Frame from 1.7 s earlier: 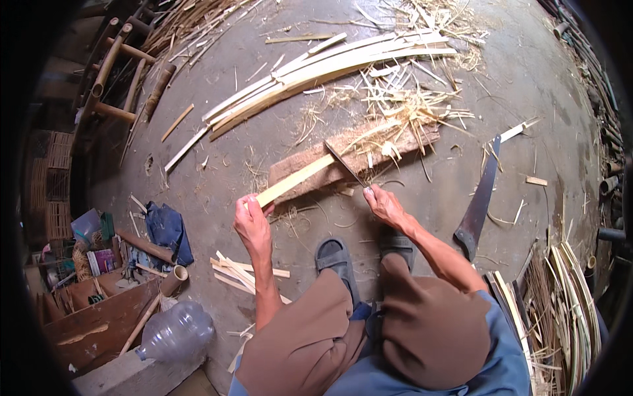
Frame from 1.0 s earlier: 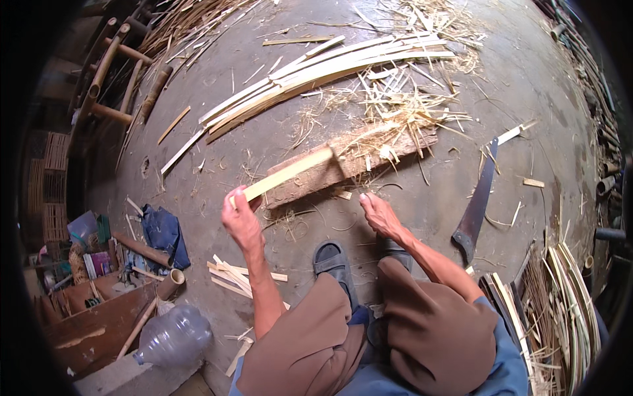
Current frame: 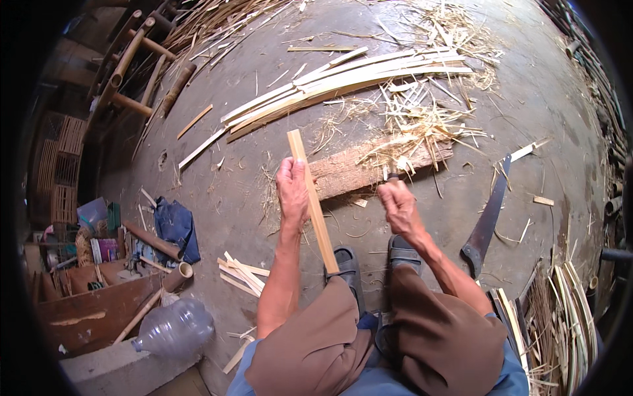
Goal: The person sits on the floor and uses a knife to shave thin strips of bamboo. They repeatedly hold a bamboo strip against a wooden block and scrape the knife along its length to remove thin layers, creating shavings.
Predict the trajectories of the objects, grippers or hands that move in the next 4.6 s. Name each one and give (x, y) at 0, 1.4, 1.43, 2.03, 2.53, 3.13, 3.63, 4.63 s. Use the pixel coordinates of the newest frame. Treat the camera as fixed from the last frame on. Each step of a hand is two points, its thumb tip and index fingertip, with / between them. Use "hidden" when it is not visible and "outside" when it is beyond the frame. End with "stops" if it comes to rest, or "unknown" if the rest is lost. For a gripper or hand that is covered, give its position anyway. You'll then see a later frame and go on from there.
long knife with wooden handle: (393, 170) (421, 136) (417, 138) (369, 159) (370, 165) (366, 164) (365, 156) (373, 169)
flat yellowish bamboo strip: (314, 201) (316, 154) (320, 157) (359, 166) (362, 168) (362, 169) (352, 166) (358, 159)
left hand: (306, 159)/(311, 163) (300, 159)/(320, 168) (306, 156)/(326, 165) (351, 164)/(358, 173) (351, 165)/(365, 164) (353, 165)/(368, 163) (327, 155)/(342, 141) (355, 98)/(352, 92)
right hand: (376, 191)/(378, 200) (416, 178)/(427, 137) (415, 183)/(421, 140) (385, 185)/(371, 170) (386, 188)/(370, 177) (381, 196)/(374, 165) (381, 190)/(373, 158) (372, 184)/(371, 160)

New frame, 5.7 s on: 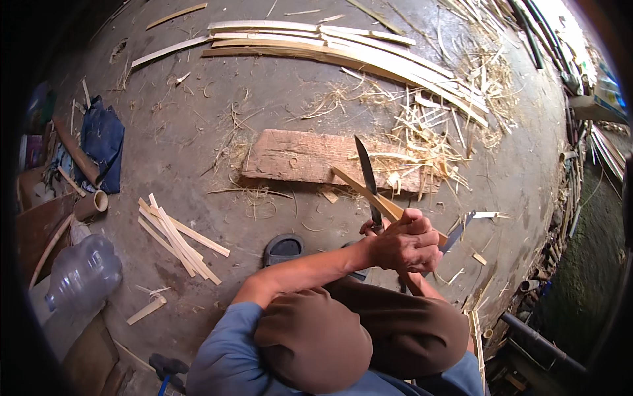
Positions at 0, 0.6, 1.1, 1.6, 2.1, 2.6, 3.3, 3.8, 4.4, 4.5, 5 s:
long knife with wooden handle: (372, 190) (335, 154) (330, 210) (349, 183) (338, 203) (346, 191) (339, 189) (310, 198) (373, 205) (351, 206) (320, 181)
flat yellowish bamboo strip: (388, 208) (427, 166) (339, 122) (321, 195) (362, 231) (382, 241) (357, 210) (343, 228) (188, 228) (195, 243) (195, 243)
pale split bamboo strip: hidden hidden (308, 144) (298, 181) (298, 181) (298, 181) (298, 181) (298, 181) (298, 181) (298, 181) (293, 179)
left hand: (435, 256)/(427, 255) (427, 172)/(422, 159) (271, 57)/(300, 51) (251, 135)/(263, 117) (264, 180)/(276, 178) (275, 174)/(283, 168) (306, 157)/(297, 147) (298, 202)/(304, 203) (201, 234)/(184, 224) (216, 210)/(197, 197) (273, 124)/(272, 125)
right hand: (366, 226)/(364, 223) (354, 192)/(355, 192) (342, 233)/(338, 230) (348, 232)/(362, 206) (336, 225)/(341, 222) (347, 220)/(347, 218) (341, 222)/(342, 224) (338, 224)/(342, 215) (370, 220)/(373, 215) (348, 219)/(351, 213) (322, 225)/(326, 215)

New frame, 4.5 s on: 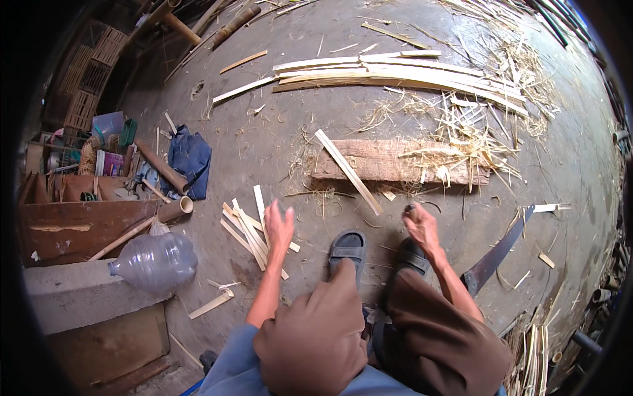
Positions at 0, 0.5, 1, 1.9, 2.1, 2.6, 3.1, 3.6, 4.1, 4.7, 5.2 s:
long knife with wooden handle: (408, 206) (378, 181) (472, 158) (443, 170) (442, 171) (442, 170) (442, 171) (441, 172) (435, 166) (427, 159) (422, 159)
pale split bamboo strip: (349, 172) (350, 172) (376, 115) (432, 169) (432, 170) (431, 170) (433, 170) (433, 168) (423, 163) (411, 161) (399, 162)
left hand: (290, 210)/(275, 199) (336, 138)/(336, 140) (378, 109)/(396, 127) (422, 166)/(424, 176) (423, 165)/(422, 175) (423, 163)/(421, 173) (424, 162)/(422, 173) (424, 160)/(427, 173) outside (358, 128)/(370, 106) (471, 84)/(451, 59)
right hand: (407, 218)/(409, 213) (381, 220)/(385, 212) (457, 198)/(468, 164) (450, 195)/(431, 183) (450, 197)/(433, 185) (449, 198)/(434, 182) (447, 199)/(435, 184) (445, 197)/(438, 176) (438, 193)/(435, 173) (435, 190)/(431, 169) (429, 184)/(424, 164)

